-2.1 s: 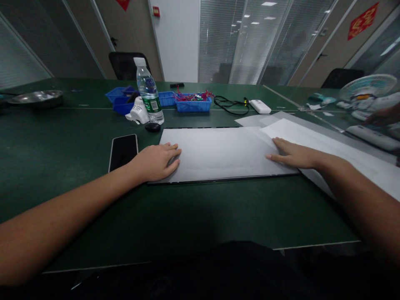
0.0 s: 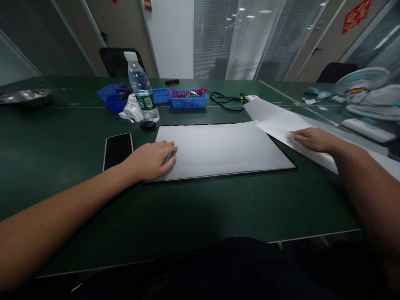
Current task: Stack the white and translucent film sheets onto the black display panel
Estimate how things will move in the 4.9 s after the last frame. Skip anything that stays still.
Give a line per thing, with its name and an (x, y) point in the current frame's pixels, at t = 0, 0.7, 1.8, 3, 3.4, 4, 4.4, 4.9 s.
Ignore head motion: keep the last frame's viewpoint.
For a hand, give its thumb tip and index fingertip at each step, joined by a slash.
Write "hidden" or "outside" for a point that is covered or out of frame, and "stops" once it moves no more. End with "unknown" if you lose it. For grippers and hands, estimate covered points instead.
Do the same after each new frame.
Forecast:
translucent film sheet: (288, 129) (231, 81) (229, 149) (217, 150) stops
glossy white film sheet: (347, 148) (347, 148) (347, 148) (347, 148) (347, 148) (330, 145) (345, 146) (296, 138)
translucent film sheet: (344, 135) (344, 135) (344, 135) (344, 135) (344, 135) (344, 135) (348, 135) (274, 115)
left hand: (176, 158)/(177, 149) (176, 159)/(177, 149) (170, 154)/(164, 150) (165, 152)/(159, 146) stops

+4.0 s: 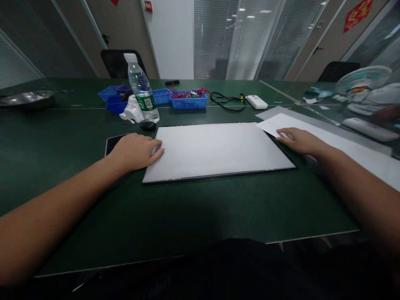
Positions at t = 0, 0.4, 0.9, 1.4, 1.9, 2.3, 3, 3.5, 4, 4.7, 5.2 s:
glossy white film sheet: (329, 144) (345, 145) (293, 137) (263, 146) (250, 147) (238, 149) (222, 151) (214, 152) (215, 152) (207, 160) (207, 160)
translucent film sheet: (325, 126) (348, 134) (272, 114) (267, 120) (267, 120) (267, 120) (267, 120) (267, 120) (267, 120) (274, 127) (233, 136)
right hand: (276, 138)/(277, 134) (299, 124)/(299, 126) (259, 150)/(253, 148) (253, 151)/(246, 145) (250, 153)/(245, 151) (251, 156)/(243, 149) (249, 164)/(236, 155) (251, 157)/(242, 151) (250, 161)/(238, 152) (262, 140)/(262, 136) (257, 151)/(250, 148)

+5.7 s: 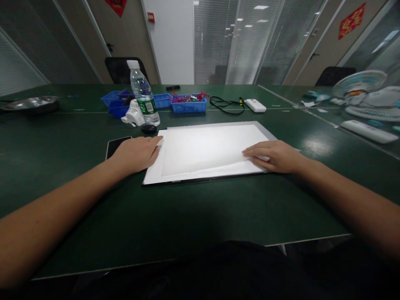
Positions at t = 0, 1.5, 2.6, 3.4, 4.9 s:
glossy white film sheet: (209, 163) (209, 163) (209, 163) (215, 149) (218, 147)
left hand: (160, 146)/(161, 138) (164, 149)/(161, 145) (162, 147)/(160, 146) (162, 150)/(160, 146) (182, 174)/(179, 160)
right hand: (252, 160)/(242, 159) (247, 175)/(235, 171) (268, 134)/(272, 129) (277, 135)/(271, 124) unknown

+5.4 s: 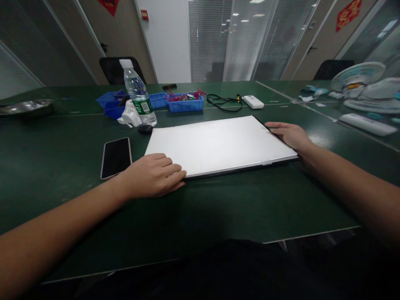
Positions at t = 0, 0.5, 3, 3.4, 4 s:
black display panel: (214, 148) (215, 148) (328, 147) (330, 149) (321, 153)
glossy white film sheet: (214, 147) (215, 146) (326, 143) (329, 145) (321, 138)
translucent film sheet: (214, 146) (215, 146) (330, 140) (332, 142) (322, 136)
left hand: (184, 181)/(183, 176) (183, 180)/(182, 177) (273, 138)/(275, 132) (274, 130)/(273, 131) (273, 132)/(280, 130)

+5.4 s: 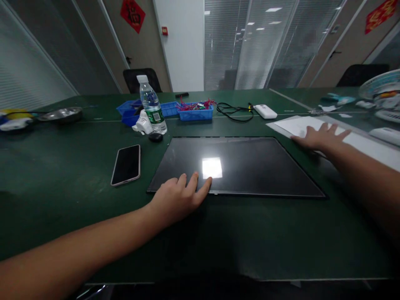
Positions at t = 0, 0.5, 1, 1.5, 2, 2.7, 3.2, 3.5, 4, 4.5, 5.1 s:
black display panel: (231, 166) (227, 165) (223, 158) (219, 159) (219, 159) (219, 159) (219, 159) (219, 159) (219, 159) (221, 159) (228, 158)
translucent film sheet: hidden hidden hidden hidden (335, 148) (258, 155) (230, 153) (225, 154) (217, 154) (220, 155) (227, 156)
glossy white film sheet: (342, 140) (342, 140) (342, 140) (344, 145) (343, 146) (329, 149) stops
left hand: (198, 192)/(209, 182) (200, 190)/(209, 175) (200, 184)/(204, 170) (197, 181)/(202, 168) (196, 181)/(201, 169) (201, 186)/(208, 168) (199, 182)/(194, 173) (194, 175)/(186, 168) (189, 169)/(180, 162) (189, 169)/(183, 158) (190, 169)/(185, 160)
right hand: (291, 132)/(309, 128) (289, 134)/(303, 137) unknown

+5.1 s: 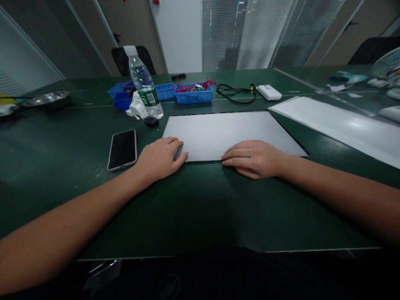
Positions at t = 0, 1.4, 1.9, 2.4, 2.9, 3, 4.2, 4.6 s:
glossy white film sheet: (339, 123) (346, 125) (345, 127) (345, 127) (345, 126) (346, 128) (325, 117) (274, 132)
right hand: (234, 167)/(222, 167) (287, 121)/(295, 119) (291, 119)/(296, 114) unknown

